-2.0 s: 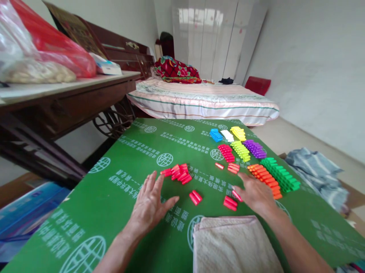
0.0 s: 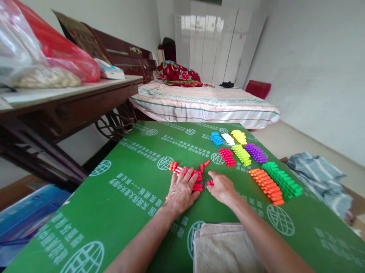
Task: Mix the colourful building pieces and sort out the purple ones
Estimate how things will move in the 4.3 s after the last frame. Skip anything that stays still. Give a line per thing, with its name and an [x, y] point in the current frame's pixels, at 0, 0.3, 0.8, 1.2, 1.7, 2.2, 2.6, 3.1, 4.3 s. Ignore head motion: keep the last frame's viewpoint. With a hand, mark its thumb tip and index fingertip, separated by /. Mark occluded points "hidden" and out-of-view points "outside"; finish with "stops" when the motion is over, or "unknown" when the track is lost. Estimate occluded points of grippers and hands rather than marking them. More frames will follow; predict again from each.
bunch of red building pieces: [189, 176] [186, 173] [184, 175] [184, 175] [179, 175] [170, 172] [168, 172] [166, 173] [168, 169]
bunch of orange building pieces: [266, 186] [266, 186] [257, 173] [243, 171] [191, 171] [195, 180] [195, 178] [196, 177] [194, 175]
left hand: [196, 192]/[198, 175] [188, 182]/[187, 173] [188, 186]/[183, 174] [188, 188]/[184, 175] [194, 192]/[184, 173] [198, 192]/[198, 174] [188, 180]/[188, 172] [198, 184]/[197, 174] [190, 199]/[186, 184]
right hand: [210, 185]/[208, 175] [203, 176]/[202, 167] [253, 175]/[261, 166] [236, 176]/[236, 167] [187, 171]/[188, 161] [259, 191]/[261, 183] [255, 192]/[251, 183] [213, 179]/[208, 169] [293, 164]/[289, 162]

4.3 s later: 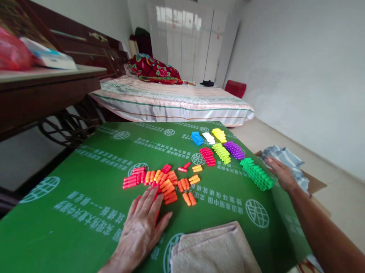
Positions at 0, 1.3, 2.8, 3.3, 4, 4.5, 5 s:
bunch of red building pieces: [140, 180] [144, 201] [131, 196] [137, 192] hidden hidden hidden
bunch of orange building pieces: [170, 186] [158, 185] [158, 185] [158, 185] [158, 185] hidden hidden
bunch of green building pieces: [257, 174] [203, 175] [179, 183] [179, 183] [161, 194] hidden hidden
bunch of purple building pieces: [234, 150] [234, 150] [233, 151] [227, 156] [184, 170] [173, 174] [173, 174]
bunch of lime building pieces: [222, 153] [222, 153] [222, 153] [216, 156] [175, 177] [174, 171] hidden
bunch of dark red building pieces: [208, 156] [208, 156] [208, 156] [208, 156] [169, 178] hidden hidden
left hand: [167, 213]/[163, 196] [214, 210]/[219, 196] [127, 170]/[126, 164] [169, 148]/[167, 145] [171, 147]/[170, 148] [171, 145]/[171, 144] [195, 131]/[194, 132]
right hand: [266, 160]/[264, 159] [200, 169]/[200, 163] [239, 139]/[237, 142] [224, 145]/[221, 145] [185, 149]/[182, 150] [175, 153]/[172, 145] [219, 124]/[217, 127]

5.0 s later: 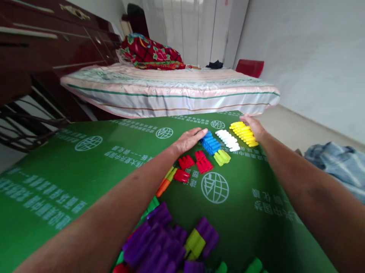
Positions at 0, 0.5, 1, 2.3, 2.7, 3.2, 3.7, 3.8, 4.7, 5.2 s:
bunch of purple building pieces: [160, 244] [160, 244] [160, 244] [160, 244] [160, 244] outside hidden hidden hidden hidden
bunch of blue building pieces: [210, 143] [201, 162] [185, 189] hidden hidden hidden hidden hidden hidden hidden
bunch of white building pieces: [228, 140] [219, 165] [212, 195] hidden hidden hidden hidden hidden hidden hidden
bunch of yellow building pieces: [244, 133] [222, 155] [209, 181] outside hidden hidden hidden hidden hidden hidden
left hand: [207, 130]/[203, 130] [210, 140]/[205, 148] [117, 195]/[130, 171] [125, 176]/[141, 183] [136, 188]/[150, 172] [135, 189]/[150, 174] [141, 189]/[153, 177] [142, 191]/[154, 177] [146, 212]/[154, 195] [142, 216]/[150, 199]
right hand: [243, 114]/[239, 119] [215, 130]/[210, 135] [195, 156]/[190, 156] outside unknown

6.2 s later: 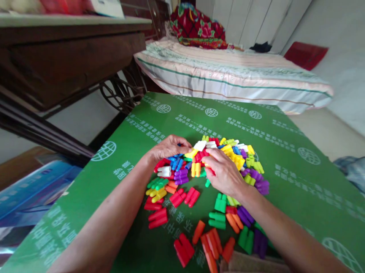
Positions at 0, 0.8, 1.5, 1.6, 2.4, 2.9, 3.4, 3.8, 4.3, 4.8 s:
pile of mixed colourful building pieces: [205, 182] [207, 186] [207, 192] [207, 192] [209, 187] [201, 182] [203, 181] [206, 184] [200, 181] [200, 182]
left hand: [194, 152]/[191, 151] [189, 158]/[185, 156] [192, 176]/[189, 172] [196, 178]/[194, 174] [204, 178]/[203, 171] [202, 200]/[202, 178] [216, 196]/[217, 177] [196, 212]/[197, 186] [196, 247]/[192, 213] [194, 229]/[189, 199]
right hand: [208, 167]/[200, 162] [240, 199]/[231, 181] [202, 154]/[198, 142] [202, 149]/[199, 137] [230, 186]/[226, 174] [230, 142]/[231, 137] [223, 168]/[220, 162] [247, 172]/[243, 161] [225, 178]/[223, 167] [226, 169]/[219, 171]

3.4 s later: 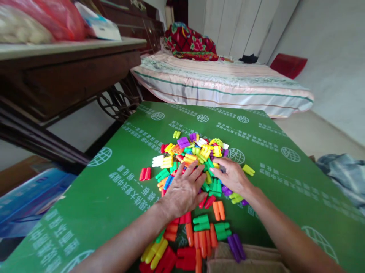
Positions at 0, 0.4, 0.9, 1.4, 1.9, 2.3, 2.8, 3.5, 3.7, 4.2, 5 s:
pile of mixed colourful building pieces: [194, 182] [196, 186] [190, 186] [189, 188] [190, 194] [191, 195] [190, 188] [191, 181] [192, 181] [190, 178] [190, 184]
left hand: [206, 195]/[207, 178] [186, 209]/[187, 186] [186, 242]/[182, 210] [183, 224]/[179, 198] [190, 186]/[187, 179] [182, 194]/[181, 178] [201, 263]/[205, 237] [196, 219]/[191, 196] [197, 222]/[191, 198] [208, 234]/[207, 211] [144, 192]/[139, 182]
right hand: [212, 169]/[210, 163] [232, 171]/[230, 162] [214, 177]/[212, 168] [212, 169]/[207, 171] [219, 188]/[213, 185] [232, 191]/[227, 183] [226, 195]/[226, 180] [224, 213]/[224, 194] [223, 212]/[224, 194] [226, 219]/[223, 203] [227, 220]/[226, 205]

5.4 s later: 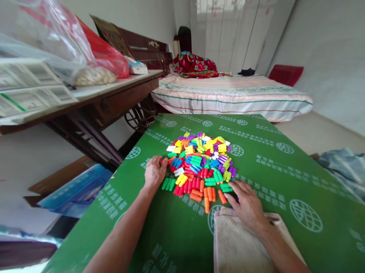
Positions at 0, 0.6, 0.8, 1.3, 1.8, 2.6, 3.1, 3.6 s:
right hand: [229, 193]/[228, 184] [211, 198]/[209, 189] [195, 202]/[194, 195] [197, 205]/[196, 193] [217, 199]/[215, 192] [218, 204]/[214, 200] [214, 205]/[209, 203] [244, 192]/[240, 188]

